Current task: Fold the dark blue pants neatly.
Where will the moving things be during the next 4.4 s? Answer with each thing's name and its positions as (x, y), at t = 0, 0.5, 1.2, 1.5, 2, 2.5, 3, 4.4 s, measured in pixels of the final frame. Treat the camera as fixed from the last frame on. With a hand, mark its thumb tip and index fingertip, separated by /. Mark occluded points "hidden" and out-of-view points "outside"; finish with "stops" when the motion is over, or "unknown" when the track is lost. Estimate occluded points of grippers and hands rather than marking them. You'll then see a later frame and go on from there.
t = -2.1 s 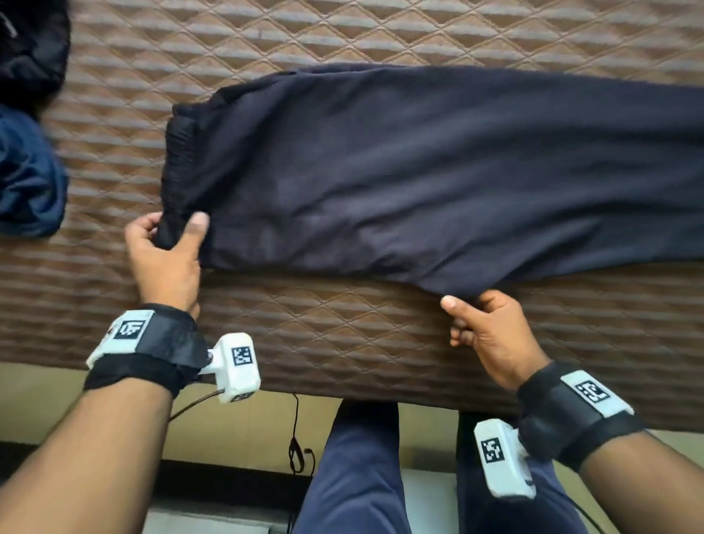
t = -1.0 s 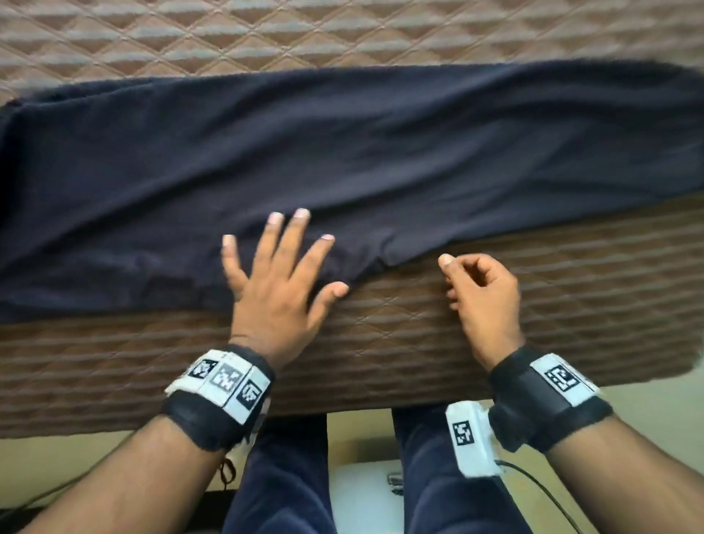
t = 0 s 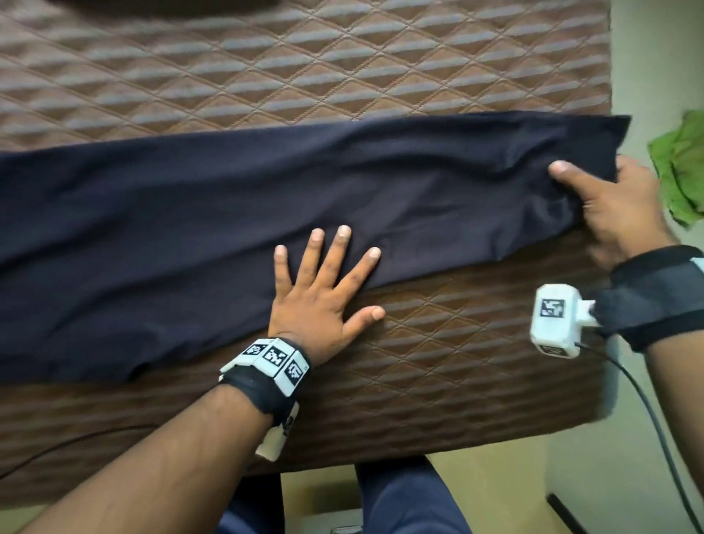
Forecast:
dark blue pants: (209, 237) (65, 264) outside (28, 274) (10, 259) outside (124, 298) (39, 255)
left hand: (381, 307)/(371, 251) (10, 284)/(3, 263) outside outside (59, 268)/(54, 224) (189, 150)/(201, 131) (241, 128)/(227, 129) (160, 316)/(152, 267)
right hand: (549, 164)/(561, 155) (149, 151)/(169, 152) (48, 282)/(85, 275) (88, 276)/(109, 213) (133, 220)/(166, 157) (236, 299)/(256, 270) (263, 325)/(271, 333) (201, 322)/(224, 272)

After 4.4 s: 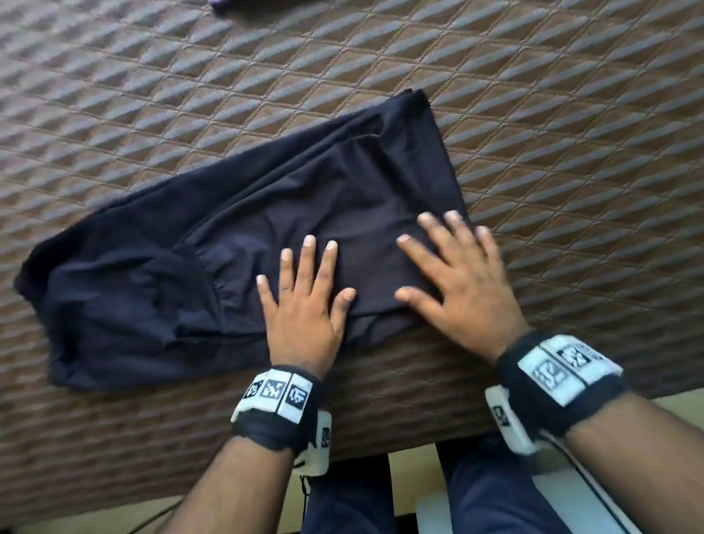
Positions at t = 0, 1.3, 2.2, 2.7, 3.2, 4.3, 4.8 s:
dark blue pants: (253, 248) (231, 259) (108, 317) (99, 327) (153, 287) (328, 234) (303, 231)
left hand: (353, 291)/(332, 248) (343, 262)/(303, 226) (223, 383)/(189, 385) (58, 393)/(71, 397) (81, 349)/(56, 359) (341, 370)/(322, 348) (296, 363)/(292, 356)
right hand: (404, 287)/(408, 237) (474, 300)/(485, 307) (157, 212)/(153, 205) (45, 266)/(30, 249) (218, 234)/(226, 209) (250, 211)/(182, 197) (200, 145)/(215, 142)

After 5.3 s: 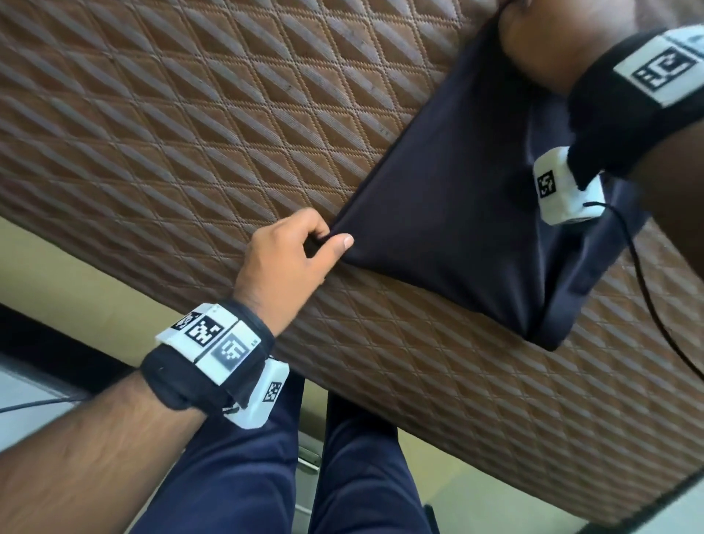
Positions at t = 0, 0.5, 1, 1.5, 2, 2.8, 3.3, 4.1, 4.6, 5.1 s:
dark blue pants: (489, 187) (490, 183) (479, 192) (486, 167) (500, 159) (499, 158) (523, 146) (456, 215) (465, 220) (461, 239)
left hand: (348, 235)/(325, 241) (354, 225)/(331, 222) (482, 78)/(478, 9) outside (404, 209)/(367, 198) (386, 255)/(409, 182) (426, 206)/(438, 199) (485, 178)/(499, 102) (410, 261)/(368, 213) (439, 157)/(432, 137)
right hand: outside/(507, 18) (576, 67)/(607, 56) (632, 145)/(669, 133) outside (511, 326)/(528, 322) (542, 333)/(599, 317) (597, 339)/(593, 329) (547, 230)/(596, 179) (512, 316)/(519, 295) (608, 314)/(586, 249)

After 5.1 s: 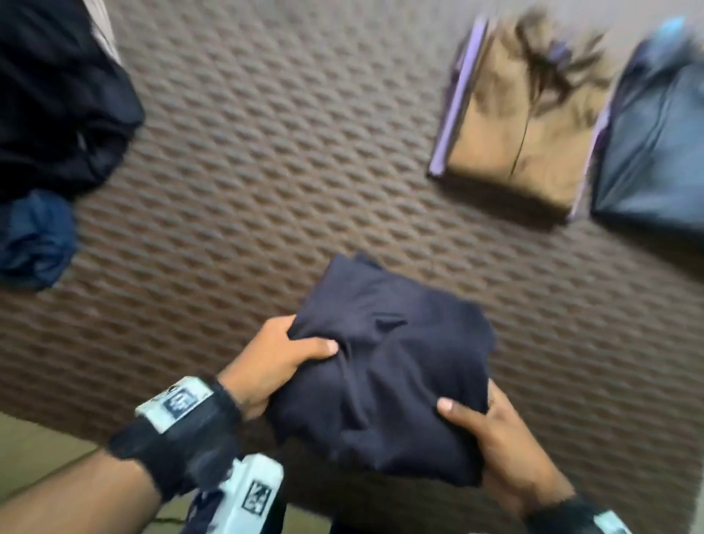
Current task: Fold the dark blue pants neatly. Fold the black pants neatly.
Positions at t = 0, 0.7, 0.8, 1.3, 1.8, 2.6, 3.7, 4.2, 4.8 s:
dark blue pants: (385, 369) (372, 72) (369, 75) (357, 82) stops
black pants: (57, 99) (57, 99) (57, 99) (57, 99) (57, 99) (247, 267) (321, 363) (30, 144) outside
left hand: (335, 353)/(336, 335) (308, 92)/(303, 79) (296, 100)/(290, 84) (252, 163)/(242, 137) (90, 267)/(44, 198) (190, 386)/(179, 358) outside/(353, 473) unknown
right hand: (429, 410)/(433, 368) (410, 123)/(424, 112) (418, 131)/(436, 119) (353, 158)/(364, 144) (123, 194)/(93, 162) (301, 443)/(319, 428) (426, 524)/(373, 476) unknown

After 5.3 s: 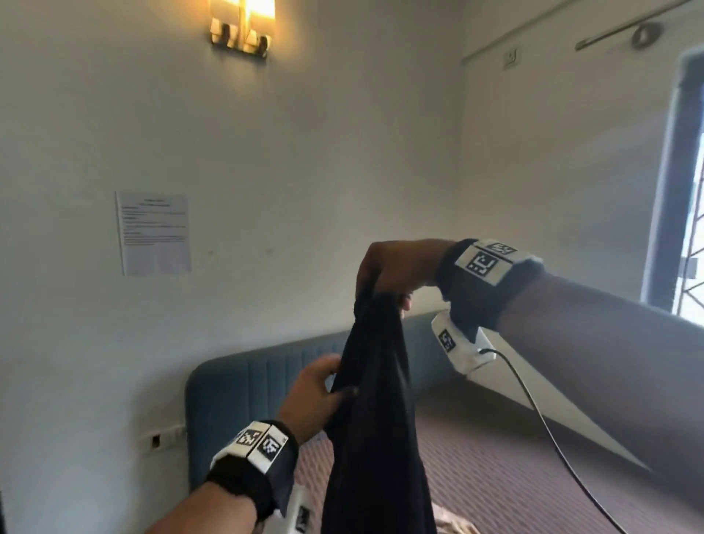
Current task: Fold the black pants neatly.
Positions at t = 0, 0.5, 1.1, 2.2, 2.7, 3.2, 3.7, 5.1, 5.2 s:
black pants: (376, 440) (404, 396) (358, 356) outside outside outside outside (386, 363) (424, 361)
left hand: (365, 389)/(366, 357) (382, 351)/(378, 334) (343, 276)/(337, 237) (171, 522)/(151, 510) (310, 488)/(304, 397) (305, 458)/(303, 406) (234, 337)/(223, 320) (264, 84)/(239, 83) (285, 148)/(266, 150)
right hand: (376, 299)/(362, 312) (440, 254)/(421, 273) (415, 285)/(357, 234) (342, 466)/(354, 478) (310, 447)/(306, 422) (299, 434)/(316, 407) (244, 511)/(266, 484) (544, 455)/(541, 455) (637, 471)/(639, 477)

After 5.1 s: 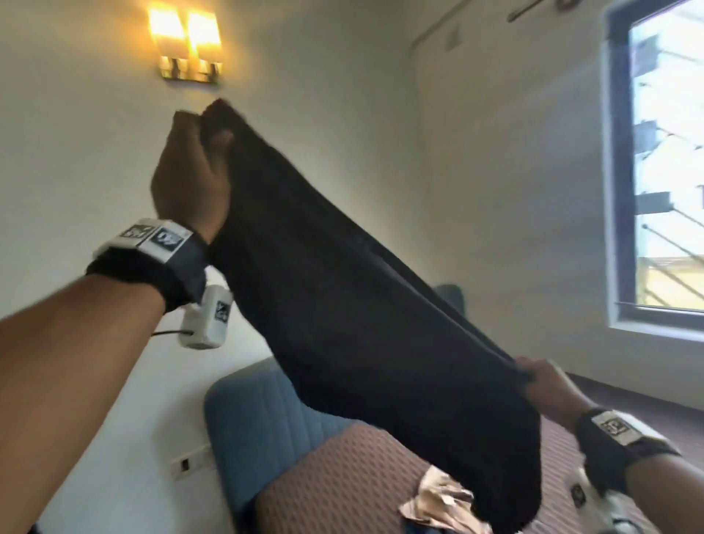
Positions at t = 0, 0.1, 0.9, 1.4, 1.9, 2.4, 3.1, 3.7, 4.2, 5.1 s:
black pants: (374, 341) (407, 333) hidden hidden hidden outside outside outside outside outside
left hand: (222, 132)/(200, 132) (249, 179)/(235, 182) unknown
right hand: (523, 393)/(519, 392) (597, 388)/(598, 392) unknown

